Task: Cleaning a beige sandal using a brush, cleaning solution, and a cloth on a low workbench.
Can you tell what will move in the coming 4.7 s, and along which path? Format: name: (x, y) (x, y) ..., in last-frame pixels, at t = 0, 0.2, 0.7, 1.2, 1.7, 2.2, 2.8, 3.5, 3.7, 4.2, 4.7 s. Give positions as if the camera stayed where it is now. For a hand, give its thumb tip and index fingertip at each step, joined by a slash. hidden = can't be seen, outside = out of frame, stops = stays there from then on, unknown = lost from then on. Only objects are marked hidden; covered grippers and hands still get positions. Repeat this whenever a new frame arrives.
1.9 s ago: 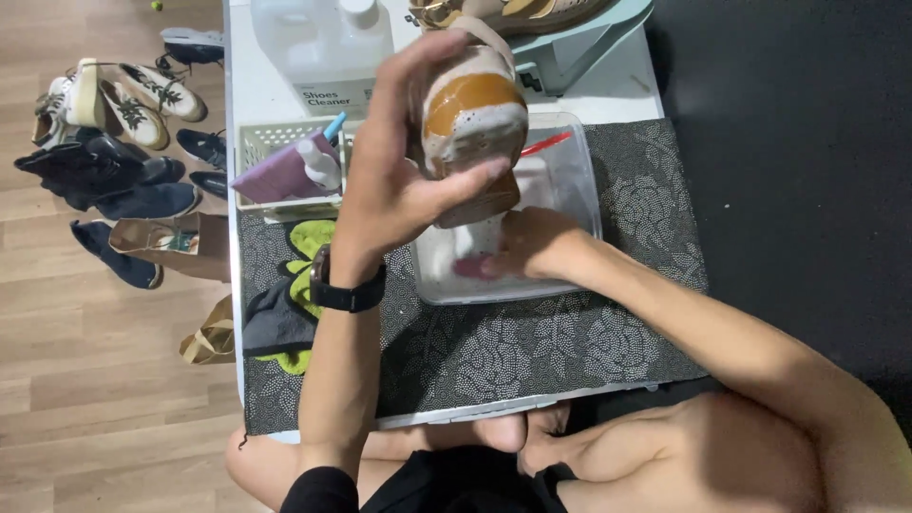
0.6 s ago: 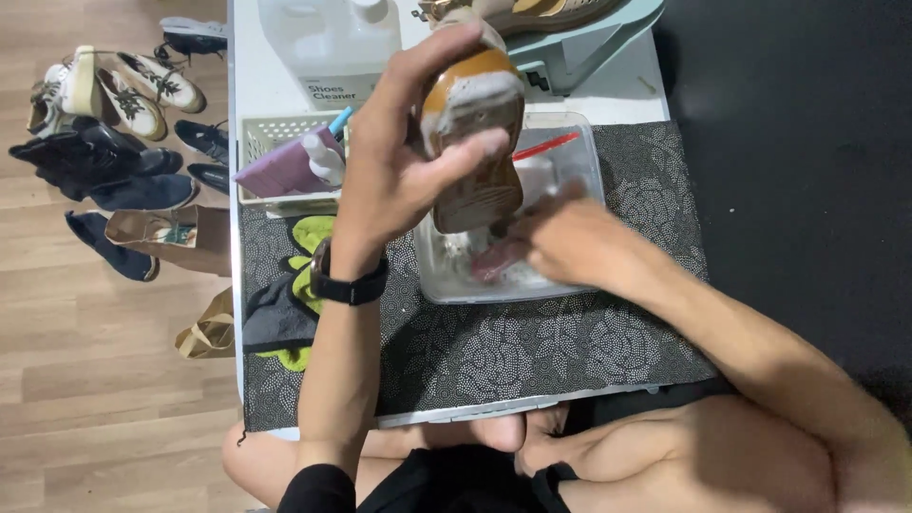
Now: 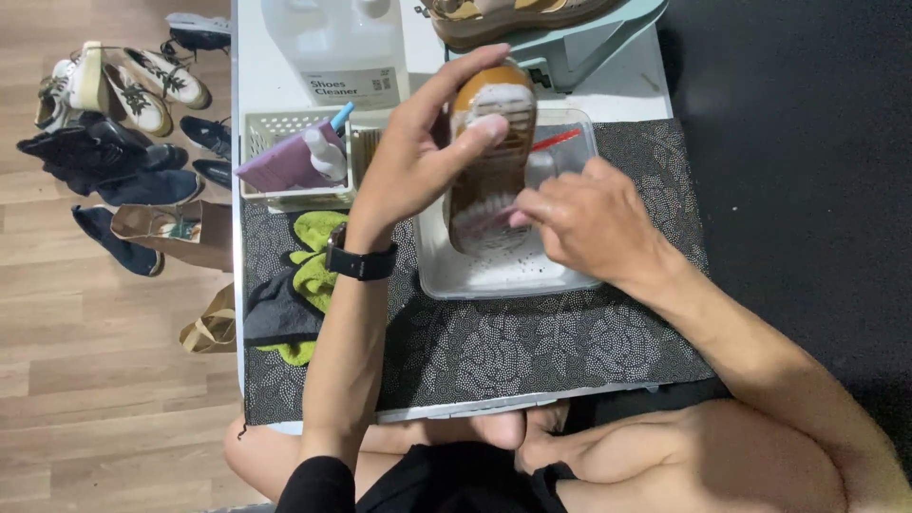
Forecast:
beige sandal with brown sole: (489, 154) (489, 158) (501, 163) (494, 161) (496, 156) (500, 155) (496, 160) (489, 144) (488, 138) (512, 142) (510, 144)
pink scrub brush: (492, 217) (509, 221) (512, 245) (529, 228) (513, 211) (487, 219) (484, 257) (481, 260) (499, 259) (503, 210) (496, 227)
left hand: (500, 130)/(498, 51) (501, 146)/(500, 64) (517, 142)/(521, 66) (498, 131)/(505, 61) (505, 137)/(512, 67) (511, 145)/(528, 78) (501, 137)/(510, 71) (480, 134)/(501, 76) (461, 137)/(495, 87) (493, 131)/(477, 79) (495, 114)/(497, 64)
right hand: (521, 204)/(525, 211) (538, 208)/(547, 211) (547, 233)/(545, 231) (547, 221)/(559, 217) (543, 192)/(567, 206) (521, 205)/(546, 206) (503, 252)/(533, 248) (525, 259)/(513, 253) (521, 257)/(538, 259) (545, 192)/(546, 203) (550, 217)/(536, 222)

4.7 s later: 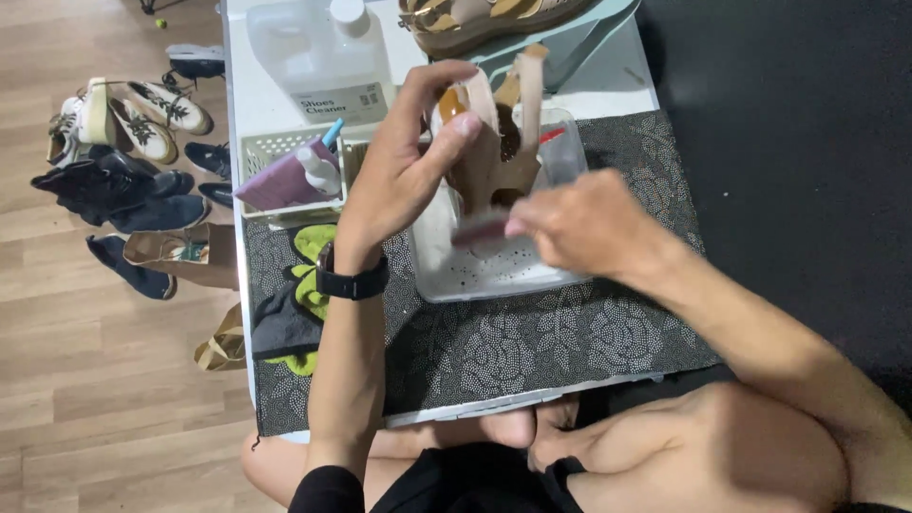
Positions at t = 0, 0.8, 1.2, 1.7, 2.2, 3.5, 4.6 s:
beige sandal with brown sole: (489, 150) (478, 152) (485, 151) (477, 153) (472, 165) (481, 170) (483, 180)
pink scrub brush: (486, 231) (501, 245) (508, 243) (498, 237) (498, 246) (525, 211) (503, 201)
left hand: (471, 121)/(470, 73) (492, 186)/(444, 51) (479, 187)/(448, 65) (466, 182)/(436, 49) (454, 144)/(426, 66) (458, 163)/(453, 160) (481, 153)/(477, 198)
right hand: (539, 217)/(526, 223) (534, 232)/(540, 228) (536, 232)/(553, 229) (522, 225)/(526, 220) (521, 230)/(530, 227) (549, 199)/(564, 197) (527, 169)/(526, 178)

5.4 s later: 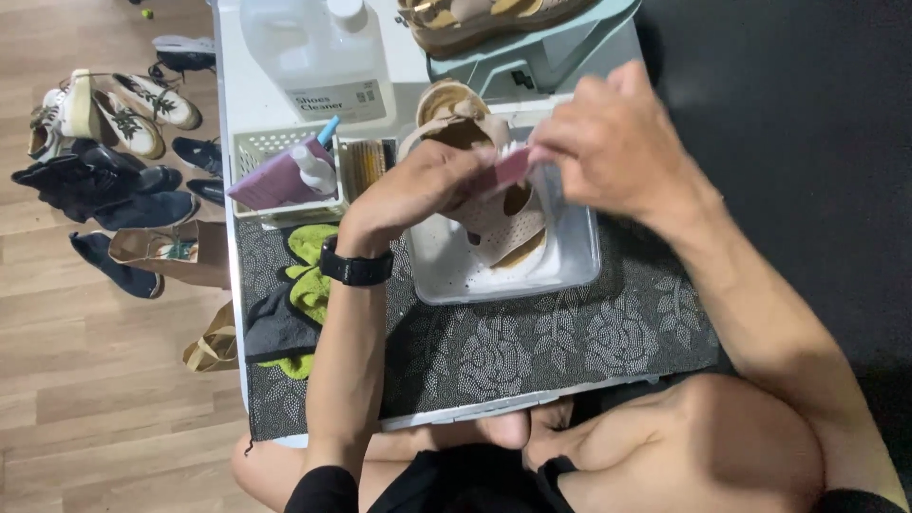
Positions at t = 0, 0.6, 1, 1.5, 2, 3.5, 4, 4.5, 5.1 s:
beige sandal with brown sole: (482, 178) (482, 182) (468, 174) (462, 175) (460, 174) (462, 174) (464, 175) (467, 179) (471, 179)
pink scrub brush: (506, 170) (506, 184) (495, 227) (505, 250) (503, 234) (495, 238) (496, 211) (483, 222) (487, 220)
left hand: (487, 153)/(480, 203) (494, 164)/(504, 186) (491, 155)/(488, 181) (499, 182)/(476, 214) (508, 200)/(470, 222) (454, 200)/(457, 208) (449, 202)/(448, 196) (447, 206)/(463, 206) (464, 189)/(486, 181)
right hand: (541, 138)/(540, 150) (519, 170)/(543, 168) (515, 205)/(532, 204) (532, 221)/(532, 230) (533, 200)/(524, 208) (526, 212)/(525, 225) (515, 196)/(527, 195) (507, 209)/(525, 212) (511, 208)/(526, 209)

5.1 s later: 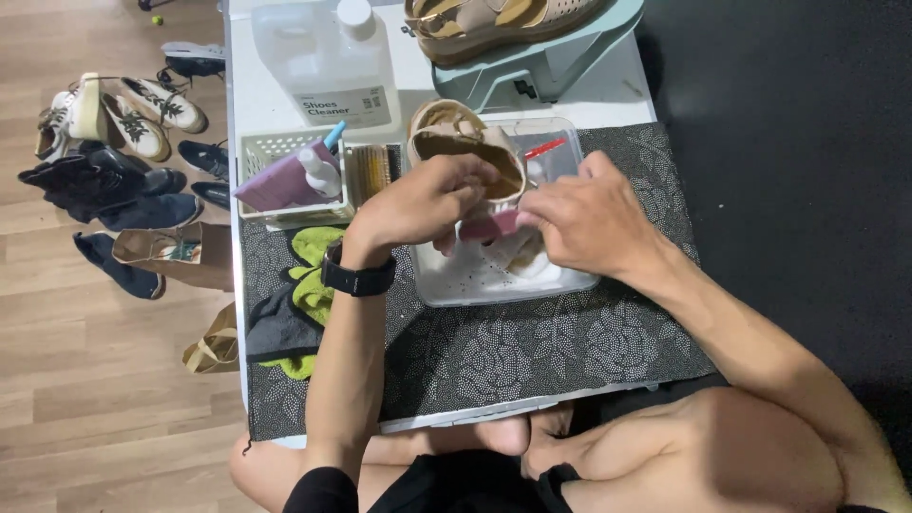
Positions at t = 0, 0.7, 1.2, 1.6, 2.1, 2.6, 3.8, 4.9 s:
pink scrub brush: (492, 224) (509, 201) (512, 222) (514, 260) (509, 244) (511, 234) (494, 190) (518, 136)
left hand: (470, 192)/(493, 184) (458, 198)/(475, 204) (469, 192)/(485, 196) (499, 193)/(491, 196) (478, 193)/(477, 201) (453, 197)/(461, 203) (458, 183)/(459, 189) (491, 126)/(488, 179)
right hand: (516, 212)/(531, 213) (539, 192)/(548, 197) (544, 209)/(543, 211) (539, 241)/(546, 241) (543, 215)/(537, 230) (547, 207)/(538, 219) (523, 169)/(532, 180) (537, 156)/(541, 187)

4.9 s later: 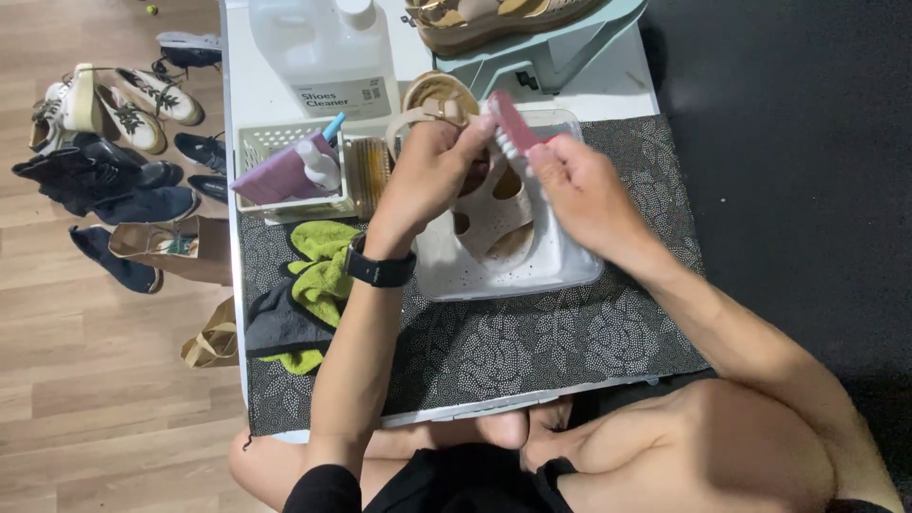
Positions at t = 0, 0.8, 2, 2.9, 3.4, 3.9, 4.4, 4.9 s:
beige sandal with brown sole: (477, 174) (468, 167) (461, 170) (464, 181) (460, 183) (462, 183) (460, 180) (457, 174)
pink scrub brush: (516, 128) (483, 221) (531, 203) (519, 194) (524, 188) (533, 177) (510, 226) (507, 231)
left hand: (489, 117)/(486, 172) (457, 121)/(467, 164) (449, 214)/(472, 170) (447, 113)/(418, 86) (430, 122)/(425, 87) (424, 126)/(456, 91) (453, 116)/(445, 90) (480, 138)/(437, 74)
right hand: (536, 148)/(539, 180) (511, 225)/(497, 239) (563, 172)/(561, 185) (536, 234)/(542, 223) (545, 239)/(544, 235) (583, 189)/(574, 188) (548, 207)/(533, 218) (539, 211)/(528, 219)

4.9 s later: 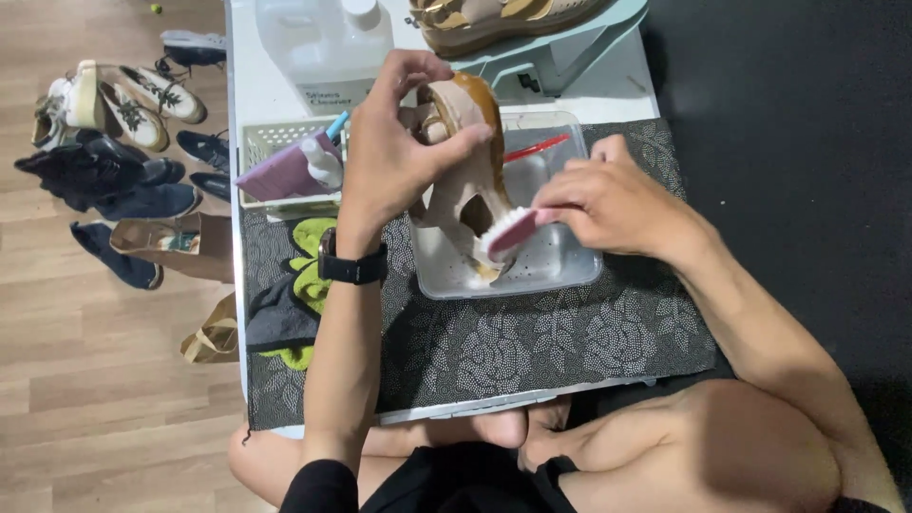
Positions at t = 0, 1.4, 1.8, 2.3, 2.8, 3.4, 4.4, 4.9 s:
beige sandal with brown sole: (465, 174) (513, 161) (500, 157) (522, 131) (516, 116) (523, 111) (524, 120) (514, 125)
pink scrub brush: (513, 231) hidden (576, 176) (576, 176) (576, 176) (576, 176) (576, 176) hidden
left hand: (488, 138)/(447, 75) (542, 195)/(525, 123) (418, 175)/(405, 43) (511, 259)/(497, 166) (532, 271)/(507, 177) (510, 260)/(510, 242) (513, 260)/(490, 240) (536, 243)/(470, 151)
right hand: (544, 212)/(532, 220) (542, 266)/(530, 233) (521, 242)/(510, 101) (510, 224)/(522, 119) (512, 190)/(524, 88) (509, 177)/(541, 75) (493, 162)/(549, 83) (481, 172)/(536, 94)

